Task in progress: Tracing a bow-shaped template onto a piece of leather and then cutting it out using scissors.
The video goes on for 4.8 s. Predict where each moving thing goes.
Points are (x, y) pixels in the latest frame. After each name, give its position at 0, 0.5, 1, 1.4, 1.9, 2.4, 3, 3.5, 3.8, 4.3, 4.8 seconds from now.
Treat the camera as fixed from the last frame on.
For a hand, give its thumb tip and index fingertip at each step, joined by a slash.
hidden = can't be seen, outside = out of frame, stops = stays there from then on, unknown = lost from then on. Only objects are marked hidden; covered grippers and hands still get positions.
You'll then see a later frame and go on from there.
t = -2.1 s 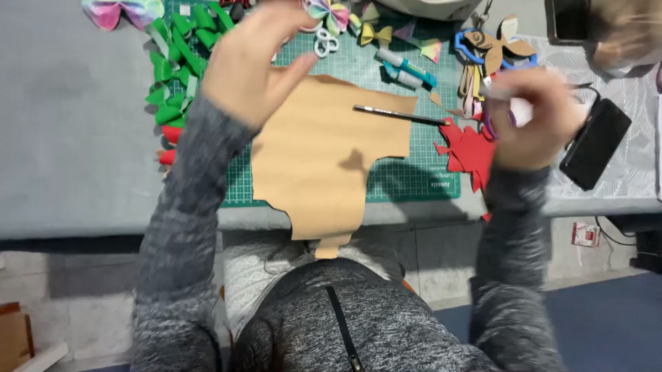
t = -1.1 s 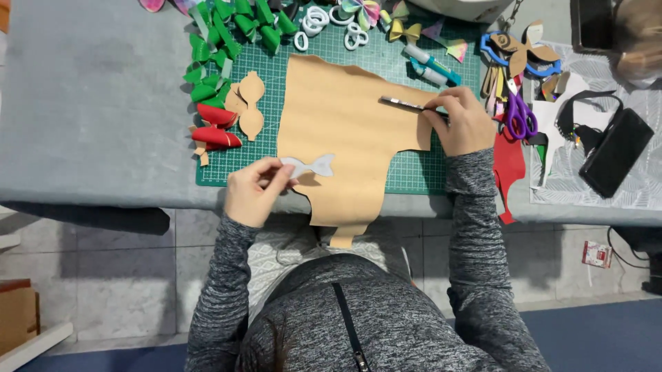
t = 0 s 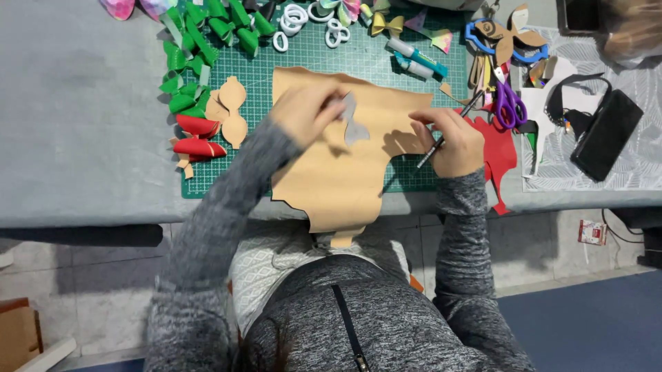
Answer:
white bow-shaped template: (352, 119) (367, 107) (370, 109) (371, 110) (370, 112) (371, 114) (338, 90) (299, 137) (295, 144) (293, 140) (290, 140)
black pencil: (451, 129) (435, 127) (413, 129) (413, 120) (422, 115) (425, 121) (401, 121) (337, 135) (358, 125) (335, 130) (331, 131)
left hand: (342, 105)/(343, 99) (363, 100)/(368, 75) (323, 100)/(322, 88) (360, 122)/(363, 96) (356, 111)/(361, 97) (370, 124)/(370, 83) (319, 84)/(312, 79) (279, 135)/(277, 136) (281, 147)/(273, 158) (283, 143)/(278, 159) (283, 161)/(273, 150)
right hand: (413, 122)/(417, 115) (397, 122)/(400, 114) (374, 127)/(386, 110) (372, 129)/(381, 98) (375, 136)/(388, 94) (380, 137)/(393, 95) (372, 117)/(378, 84) (319, 135)/(312, 117) (338, 123)/(339, 106) (314, 142)/(315, 129) (312, 141)/(315, 130)

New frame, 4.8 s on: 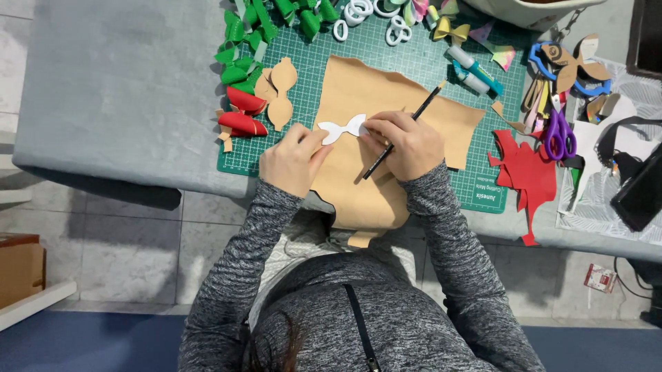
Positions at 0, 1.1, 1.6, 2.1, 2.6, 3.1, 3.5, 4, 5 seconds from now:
black pencil: (403, 130) (400, 135) (406, 135) (421, 82) (421, 88) (410, 100) (392, 116) (377, 114) (361, 93)
left hand: (330, 149)/(322, 136) (368, 168)/(344, 133) (371, 168)/(354, 130) (385, 171)/(353, 128) (385, 170)/(351, 132) (380, 167)/(352, 132) (381, 171)/(354, 135) (378, 171)/(353, 145) (379, 171)/(354, 156)
right hand: (365, 134)/(370, 124) (363, 135)/(366, 124) (372, 137)/(371, 128) (406, 83)/(400, 78) (385, 95)/(399, 86) (375, 102)/(392, 93) (357, 115)/(366, 114) (342, 125)/(351, 123) (326, 113)/(335, 105)

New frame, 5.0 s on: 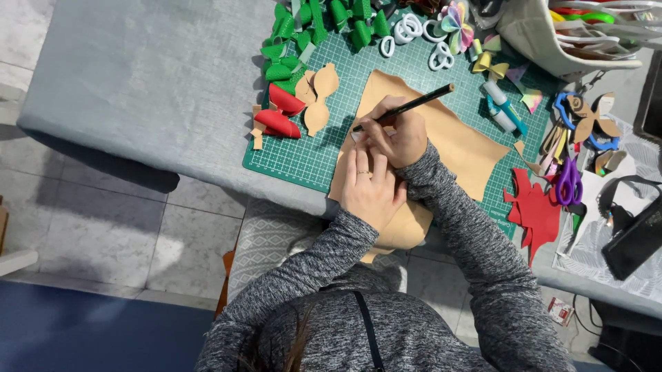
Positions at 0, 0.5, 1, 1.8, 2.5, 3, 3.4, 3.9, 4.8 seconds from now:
white bow-shaped template: (361, 135) (385, 135) (398, 138) (399, 137) (396, 135) (384, 137) (376, 140) (372, 144) (364, 150)
black pencil: (404, 107) (510, 99) (474, 127) (458, 141) (463, 146) (464, 146) (436, 147) (431, 146) (417, 149)
left hand: (402, 184)/(380, 166) (383, 151)/(382, 139) (378, 142)/(393, 135) (378, 141)/(393, 135) (377, 141)/(398, 137) (373, 140)/(398, 136) (368, 148)/(385, 140) (368, 150)/(386, 145) (366, 145)/(382, 139)
right hand: (366, 121)/(377, 114) (462, 98)/(481, 94) (429, 121)/(447, 120) (416, 132)/(432, 132) (423, 135)/(437, 137) (422, 135)/(434, 139) (394, 138)/(410, 139) (385, 140)/(399, 141) (370, 146)/(383, 145)

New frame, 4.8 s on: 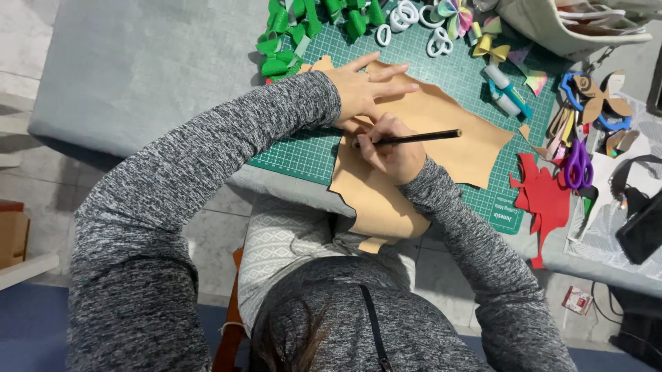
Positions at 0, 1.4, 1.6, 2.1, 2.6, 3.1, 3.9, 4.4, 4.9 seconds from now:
white bow-shaped template: (358, 143) (351, 130) (352, 129) (354, 132) (357, 131) (371, 123) (368, 139) (361, 146) (394, 133)
black pencil: (410, 138) (393, 93) (394, 93) (406, 91) (420, 88) (548, 150) (464, 167) (416, 176) (448, 178)
left hand: (360, 137)/(375, 130) (392, 186)/(375, 151) (391, 186)/(375, 155) (391, 186)/(374, 148) (391, 180)/(376, 150) (361, 137)/(349, 108) (355, 138)/(347, 123) (349, 146)/(341, 133) (378, 127)/(371, 119)
right hand: (362, 138)/(375, 136) (353, 121)/(368, 110) (354, 121)/(369, 111) (359, 112)/(374, 105) (362, 103)/(376, 97) (504, 130)/(519, 131) (447, 147)/(440, 132) (387, 163)/(392, 148) (434, 147)/(443, 123)

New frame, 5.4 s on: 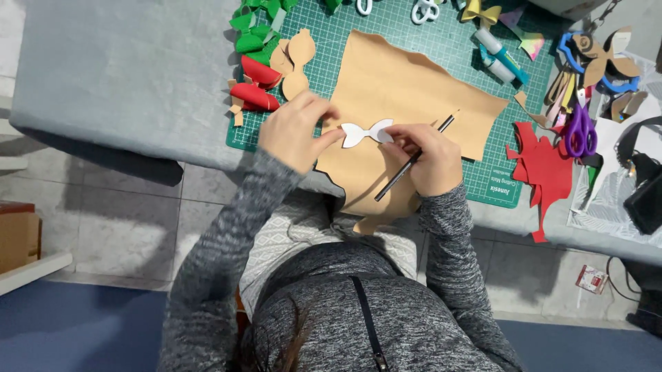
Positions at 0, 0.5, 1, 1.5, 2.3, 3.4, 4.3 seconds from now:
white bow-shaped template: (367, 133) (365, 137) (369, 140) (454, 128) (463, 140) (393, 131) (394, 134)
black pencil: (416, 156) (418, 162) (415, 148) (490, 162) (495, 179) (451, 155) (448, 155)
tan leather sheet: (393, 128) (393, 128) (393, 128) (393, 128) (401, 128) (399, 112) (399, 112)
left hand: (344, 132)/(331, 118) (345, 154)/(341, 137) (348, 154)/(343, 136) (349, 151)/(344, 127) (400, 46)/(404, 32) (375, 133)/(370, 114) (376, 138)/(368, 125)
right hand: (385, 145)/(393, 128) (385, 152)/(393, 136) (376, 157)/(389, 132) (472, 143)/(477, 134) (486, 155)/(488, 145) (423, 143)/(435, 125) (424, 141)/(430, 134)

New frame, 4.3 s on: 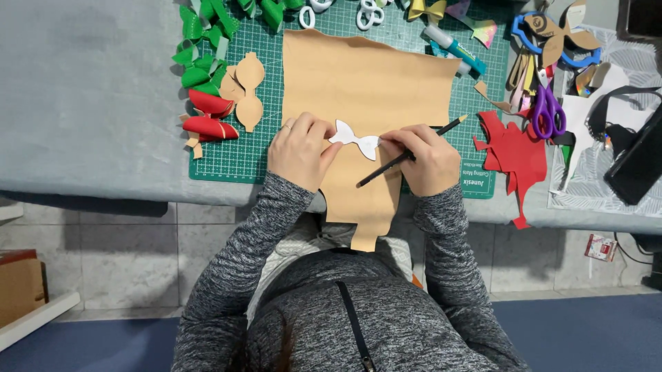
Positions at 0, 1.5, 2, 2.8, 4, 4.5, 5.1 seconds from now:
white bow-shaped template: (355, 139) (356, 137) (356, 136) (356, 135) (351, 132) (344, 125) (344, 124)
black pencil: (411, 152) (410, 153) (461, 150) (442, 129) (395, 111) (381, 94) (380, 99)
left hand: (338, 145)/(328, 135) (370, 175)/(359, 141) (377, 175)/(365, 136) (373, 175)/(369, 134) (373, 180)/(364, 140) (374, 179)/(361, 146) (373, 176)/(356, 141)
right hand: (385, 141)/(389, 134) (384, 141)/(384, 132) (452, 118)/(428, 116) (401, 125)/(417, 123) (357, 121)/(371, 114) (341, 106)/(354, 98) (339, 106)/(352, 99)

